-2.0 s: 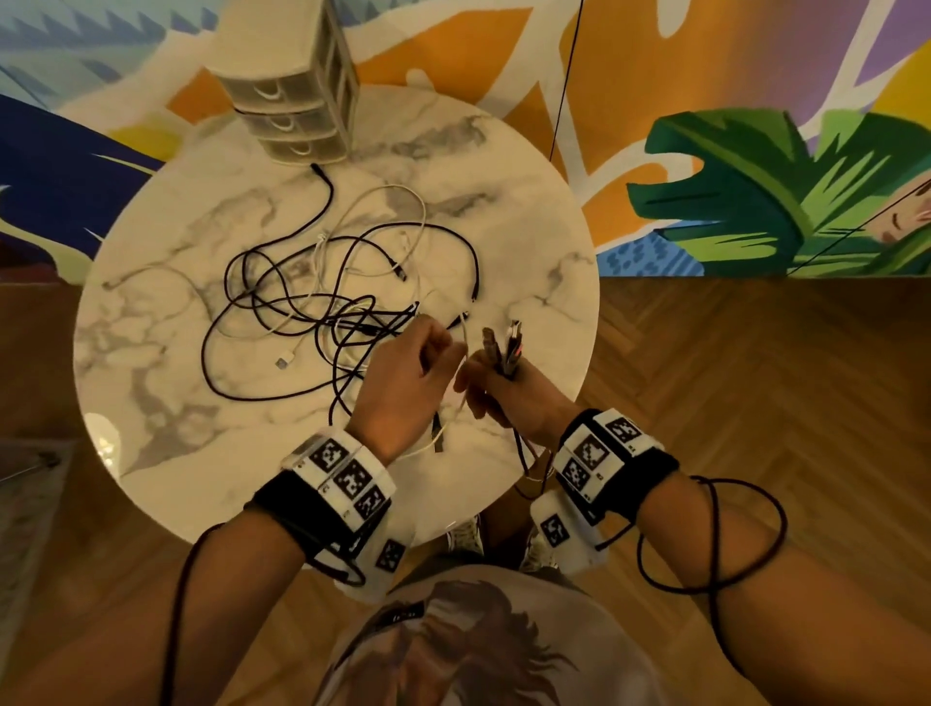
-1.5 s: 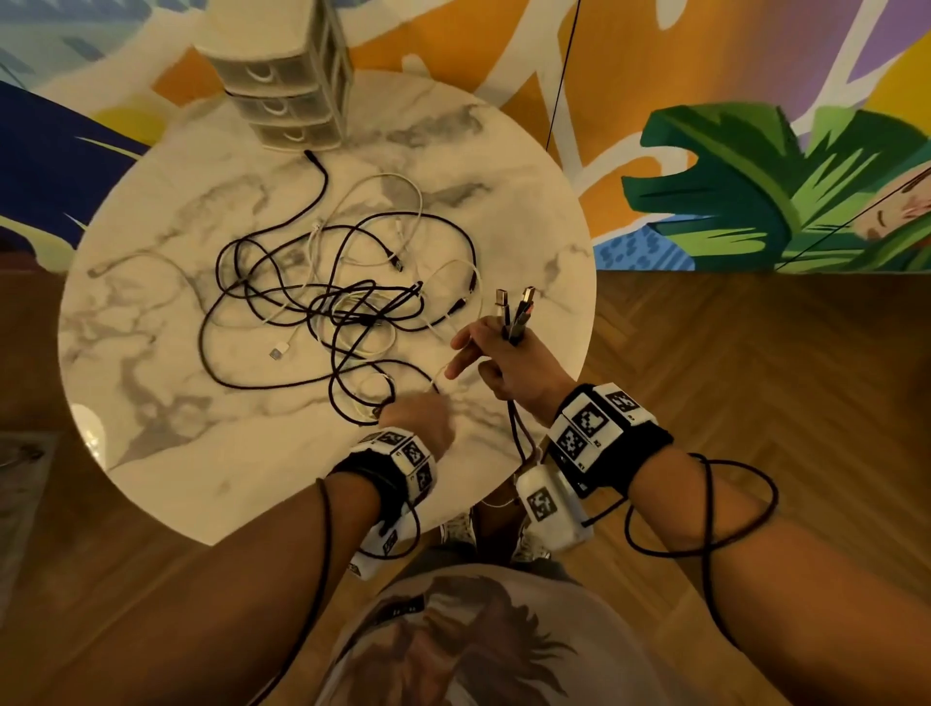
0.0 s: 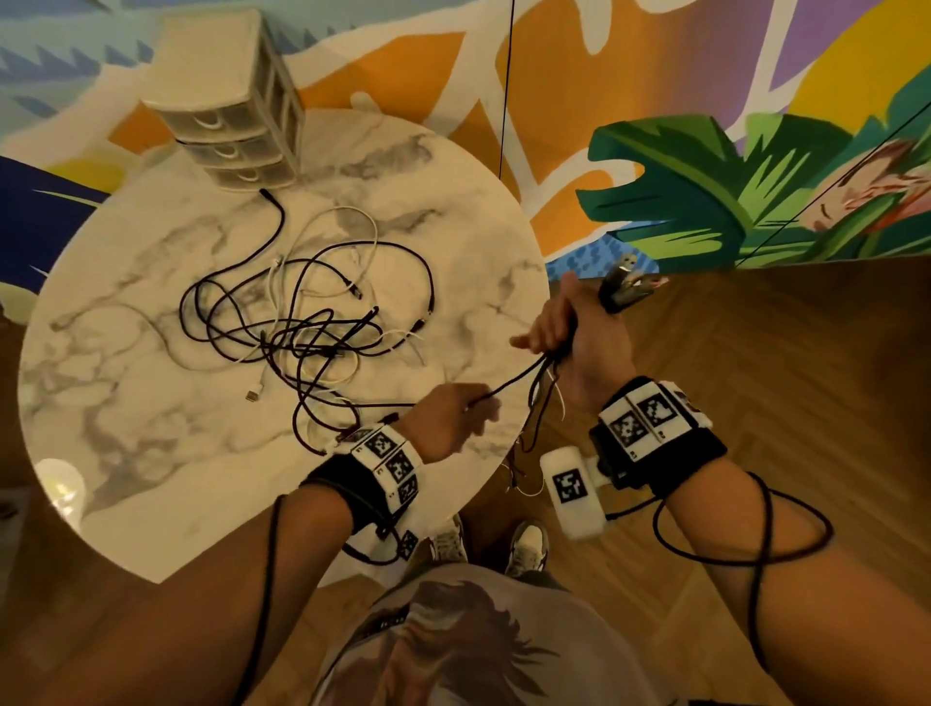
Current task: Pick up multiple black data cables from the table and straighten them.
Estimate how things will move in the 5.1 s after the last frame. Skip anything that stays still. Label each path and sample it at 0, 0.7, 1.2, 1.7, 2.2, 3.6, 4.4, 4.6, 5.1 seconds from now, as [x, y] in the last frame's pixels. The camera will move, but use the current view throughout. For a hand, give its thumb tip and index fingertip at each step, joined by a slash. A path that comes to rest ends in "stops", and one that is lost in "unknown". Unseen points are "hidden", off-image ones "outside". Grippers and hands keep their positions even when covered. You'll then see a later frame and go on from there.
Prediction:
bundle of data cables: [604, 303] [614, 321] [731, 358] [717, 317] [788, 230] [605, 449] [567, 381] [507, 369] [521, 345]
long black data cable: [400, 405] [297, 400] [297, 400] [297, 400] [297, 400] [297, 400] [346, 393] [327, 397] [440, 404]
left hand: [496, 400]/[496, 421] [550, 358]/[542, 414] [622, 410]/[601, 408] [750, 320]/[742, 364] [877, 229]/[819, 216] [677, 346]/[667, 332] [412, 386]/[402, 382] [467, 376]/[464, 373] [487, 327]/[496, 328]
right hand: [565, 273]/[562, 329] [566, 304]/[541, 340] [674, 347]/[685, 386] [641, 355]/[674, 335] [645, 428]/[654, 457] [592, 357]/[601, 361] [532, 375]/[503, 393] [466, 363]/[451, 396] [482, 346]/[472, 379]

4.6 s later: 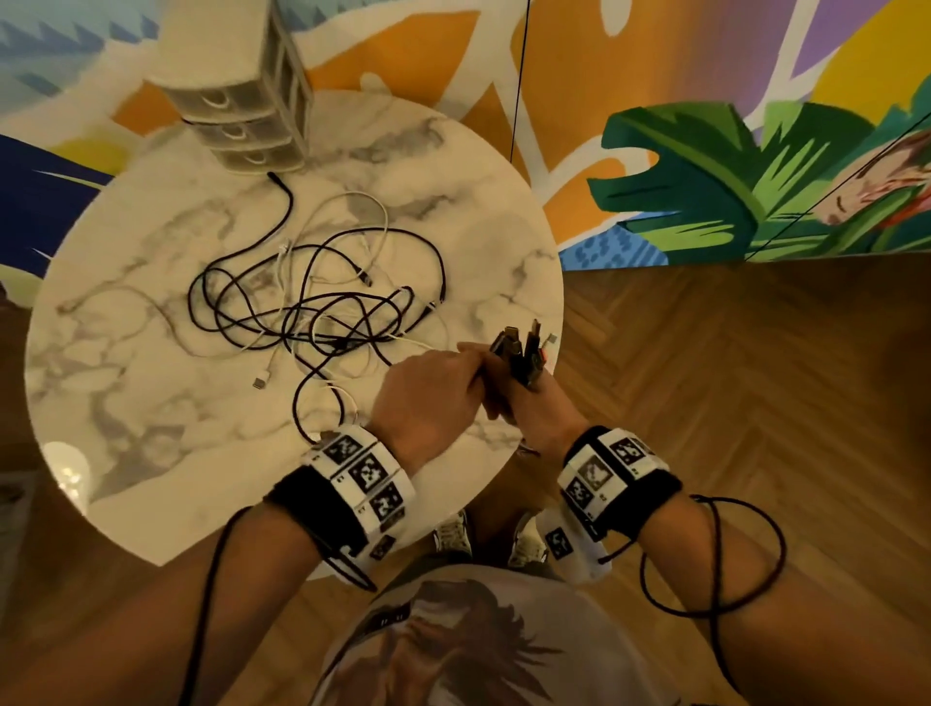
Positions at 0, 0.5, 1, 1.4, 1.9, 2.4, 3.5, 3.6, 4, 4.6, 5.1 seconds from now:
bundle of data cables: [524, 360] [540, 335] [558, 334] [627, 302] [708, 288] [704, 304] [667, 298] [614, 301] [632, 279] [759, 231] [542, 321]
long black data cable: [342, 386] [458, 395] [409, 325] [481, 390] [487, 326] [493, 343] [425, 261] [483, 279] [476, 347] [470, 243] [469, 263]
tangled white cables: [316, 309] [316, 309] [316, 309] [316, 309] [316, 309] [316, 309] [316, 309] [316, 309] [316, 309] [320, 340] [309, 301]
left hand: [483, 367]/[479, 363] [505, 317]/[513, 318] [554, 302]/[560, 302] [494, 406]/[486, 411] [469, 347]/[461, 321] [480, 375]/[478, 383] [407, 306]/[406, 334] [458, 282]/[448, 299] [442, 368]/[428, 385] [324, 337]/[312, 354] [442, 336]/[427, 354]
right hand: [482, 353]/[466, 386] [500, 336]/[490, 370] [497, 331]/[493, 354] [590, 272]/[581, 326] [689, 241]/[674, 291] [679, 262]/[667, 306] [635, 277]/[581, 298] [578, 283]/[529, 310] [588, 261]/[541, 307] [739, 193]/[666, 208] [507, 309]/[479, 353]

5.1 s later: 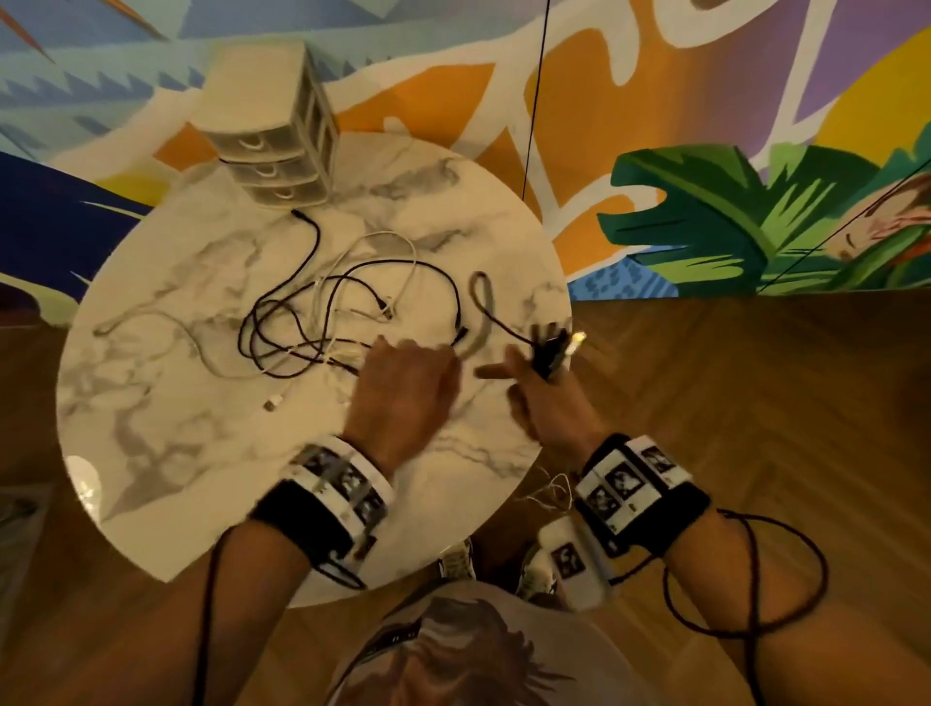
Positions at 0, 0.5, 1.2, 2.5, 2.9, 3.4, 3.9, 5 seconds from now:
bundle of data cables: [550, 354] [579, 293] [696, 313] [659, 260] [559, 347] [642, 315] [709, 303] outside
long black data cable: [480, 298] [445, 328] [503, 376] [483, 347] [460, 367] [471, 352] [558, 410] [724, 505]
tangled white cables: [327, 342] [327, 342] [343, 356] [305, 373] [305, 373] [313, 375] [320, 389] [345, 388]
left hand: [453, 365]/[438, 383] [382, 350]/[383, 346] [350, 344]/[337, 352] [428, 402]/[424, 393] [425, 367]/[420, 377] [370, 393]/[373, 385] [374, 420]/[362, 401] [722, 460]/[727, 412]
right hand: [516, 341]/[488, 382] [531, 279]/[491, 312] [678, 281]/[625, 276] [632, 233]/[596, 275] [527, 332]/[486, 356] [612, 286]/[582, 323] [686, 271]/[654, 300] [923, 349]/[842, 386]

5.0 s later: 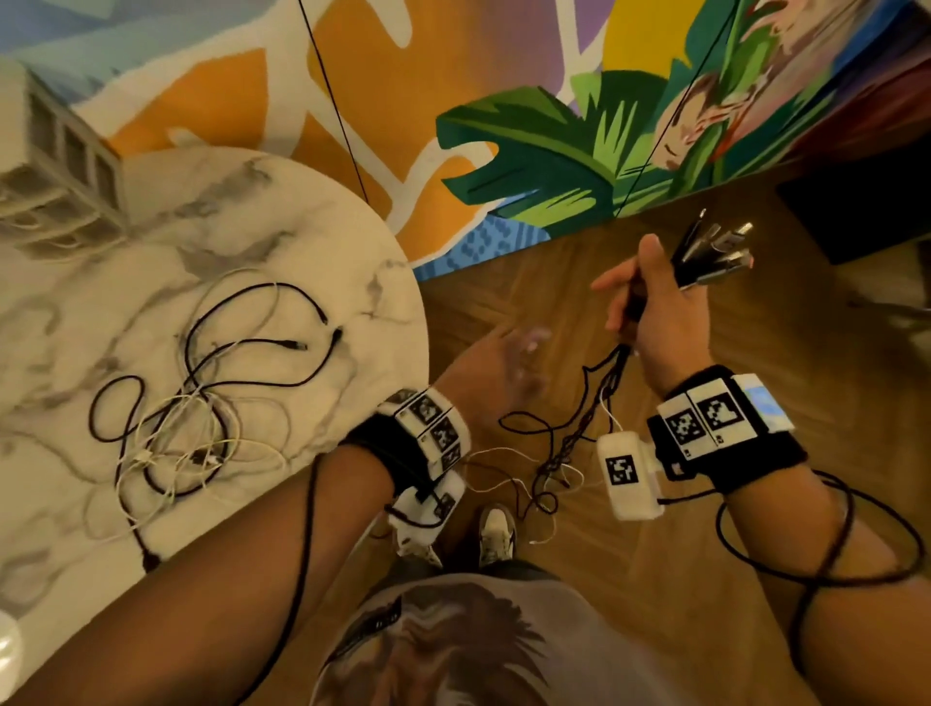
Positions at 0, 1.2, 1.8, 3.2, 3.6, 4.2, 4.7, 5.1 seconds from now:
bundle of data cables: [687, 269] [586, 171] [548, 184] [613, 228] [577, 235] [471, 439] [460, 342] [440, 365]
black data cable: [124, 415] [124, 415] [124, 415] [124, 415] [124, 415] [124, 415] [240, 388] [256, 399]
left hand: [550, 381]/[549, 336] [607, 145]/[547, 155] [511, 165]/[474, 184] [591, 268]/[600, 276] [540, 269]/[528, 264] [505, 318]/[499, 276] [312, 389]/[304, 375] [344, 405]/[334, 391]
right hand: [651, 234]/[602, 285] [598, 386]/[604, 416] [589, 257]/[586, 288] [582, 218]/[537, 213] [518, 241]/[497, 265] [455, 365]/[448, 348] [425, 347]/[435, 392] [408, 377]/[406, 418]

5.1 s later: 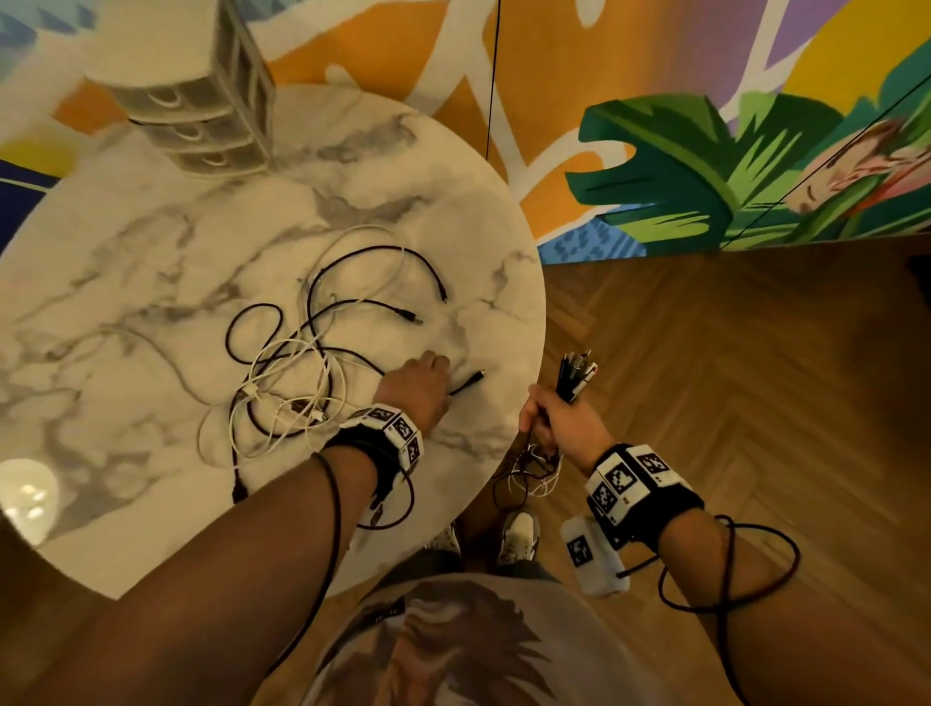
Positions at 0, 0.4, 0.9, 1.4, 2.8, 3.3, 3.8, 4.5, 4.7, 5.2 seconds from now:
bundle of data cables: [572, 381] [557, 397] [546, 394] [619, 362] [627, 290] [639, 338] [599, 317] [618, 365] [647, 347] [659, 333]
black data cable: [356, 358] [358, 362] [384, 372] [428, 362] [455, 338] [440, 329] [495, 314] [549, 314] [596, 346] [622, 381]
left hand: [449, 391]/[440, 373] [455, 399]/[455, 389] [508, 411]/[497, 394] [350, 360]/[357, 370] [390, 360]/[386, 363] [326, 298]/[338, 306] [466, 288]/[443, 305] [509, 272]/[512, 274] [590, 278]/[600, 286] [655, 307]/[659, 320]
right hand: [531, 383]/[525, 426] [526, 400]/[506, 436] [514, 390]/[508, 426] [587, 354]/[574, 383] [576, 291]/[590, 330] [608, 336]/[605, 365] [559, 311]/[540, 320] [588, 366]/[594, 401] [604, 354]/[581, 371] [586, 334]/[581, 361]

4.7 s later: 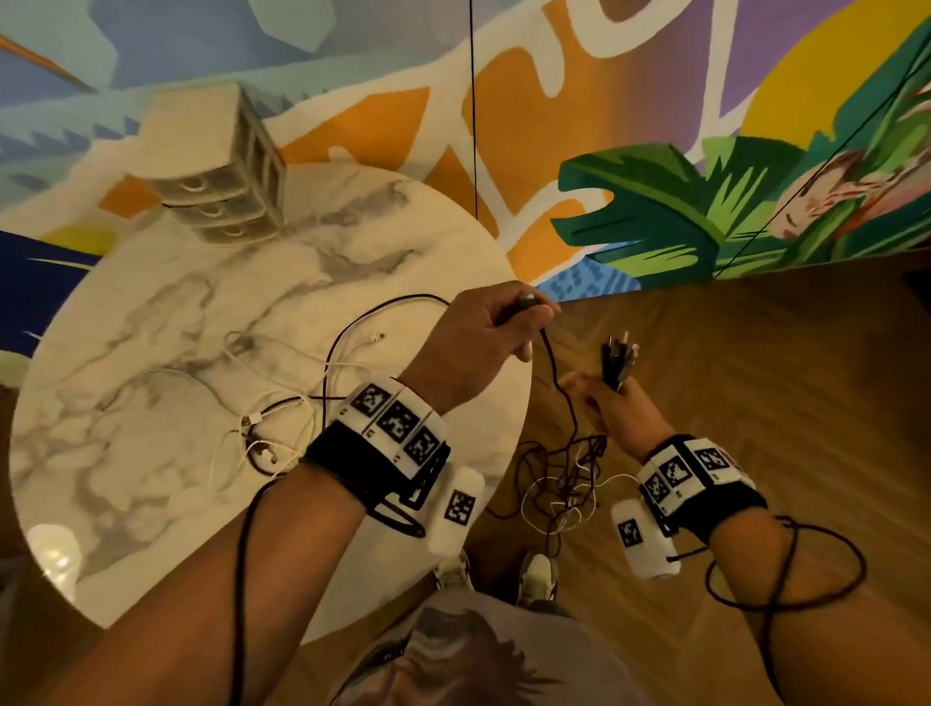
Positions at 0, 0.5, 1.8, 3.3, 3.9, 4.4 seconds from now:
bundle of data cables: [615, 367] [613, 350] [744, 308] [744, 308] [694, 349] [575, 491]
black data cable: [553, 364] [570, 393] hidden hidden hidden hidden
left hand: [543, 306]/[553, 312] [602, 326]/[610, 338] [818, 303]/[743, 314] [729, 339]/[728, 349] [728, 336]/[703, 301] [625, 400]/[622, 379]
right hand: [578, 377]/[557, 393] [554, 357]/[550, 381] [649, 454]/[657, 475] [714, 391]/[701, 317] [631, 347]/[610, 359] [555, 427]/[539, 415]

